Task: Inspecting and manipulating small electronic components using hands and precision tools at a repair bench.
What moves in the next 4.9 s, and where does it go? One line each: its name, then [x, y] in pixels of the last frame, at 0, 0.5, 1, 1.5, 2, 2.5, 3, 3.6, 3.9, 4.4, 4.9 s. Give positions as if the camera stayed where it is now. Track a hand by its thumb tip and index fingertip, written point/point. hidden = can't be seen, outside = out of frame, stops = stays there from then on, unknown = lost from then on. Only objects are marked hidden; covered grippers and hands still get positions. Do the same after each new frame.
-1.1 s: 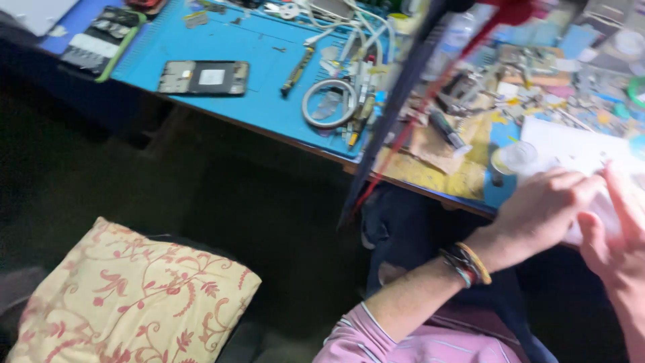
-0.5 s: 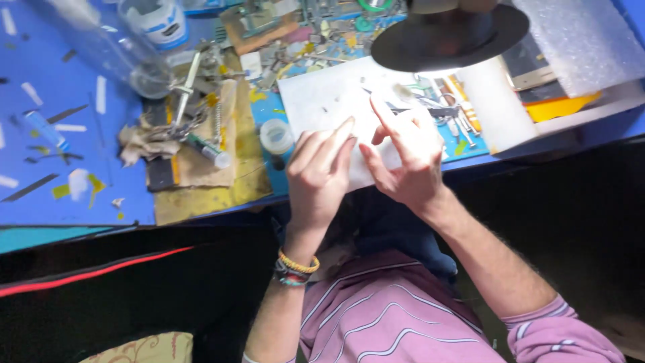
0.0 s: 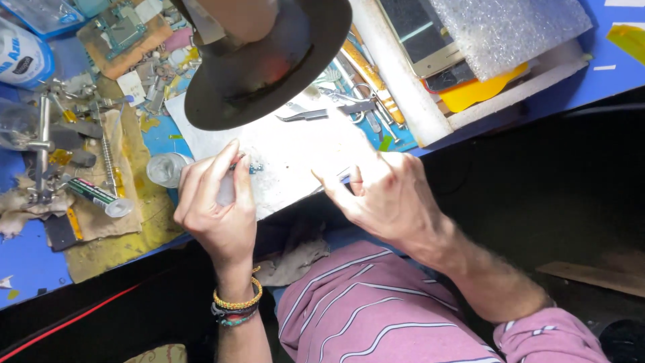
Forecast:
tiny metal electronic component: [251, 166] [254, 157] [236, 166] [229, 162] [229, 160] [242, 149] [257, 140] [261, 139] [241, 136] [245, 146] [259, 152]
small steel nippers: hidden hidden hidden hidden hidden [311, 124] [312, 118] [304, 114] [297, 115] [288, 160] [290, 170]
left hand: [238, 152]/[236, 144] [242, 143]/[240, 136] [236, 152]/[227, 139] [234, 158]/[229, 158] [234, 160]/[226, 158] [253, 155]/[230, 145] [262, 149]/[242, 136] [252, 149]/[252, 142] [230, 139]/[245, 138] [234, 146]/[247, 147] [250, 153]/[257, 152]
right hand: [317, 174]/[342, 140] [320, 161]/[372, 82] [331, 59]/[324, 28] [313, 65]/[310, 47] [311, 63]/[337, 91] [304, 137]/[300, 145] [277, 139]/[280, 130] [266, 134]/[277, 136] [272, 139]/[278, 123] [289, 160]/[280, 173] [292, 169]/[272, 176]

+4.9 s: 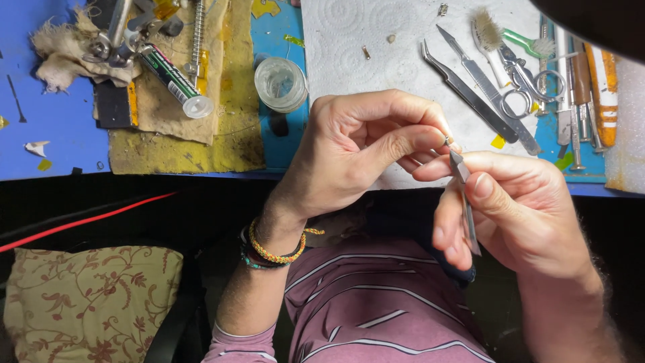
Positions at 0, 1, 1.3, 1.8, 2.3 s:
tiny metal electronic component: [447, 142] [432, 121] [440, 130] [436, 138] [437, 142]
small steel nippers: [461, 176] [465, 148] [461, 156] [458, 162] [457, 165]
left hand: [437, 139]/[439, 138] [422, 111]/[423, 111] [427, 122]/[433, 125] [430, 130]/[435, 128] [431, 133]/[439, 133]
right hand: [473, 180]/[423, 168] [475, 144]/[429, 153] [474, 152]/[420, 161] [470, 157]/[418, 155] [471, 159]/[419, 161]

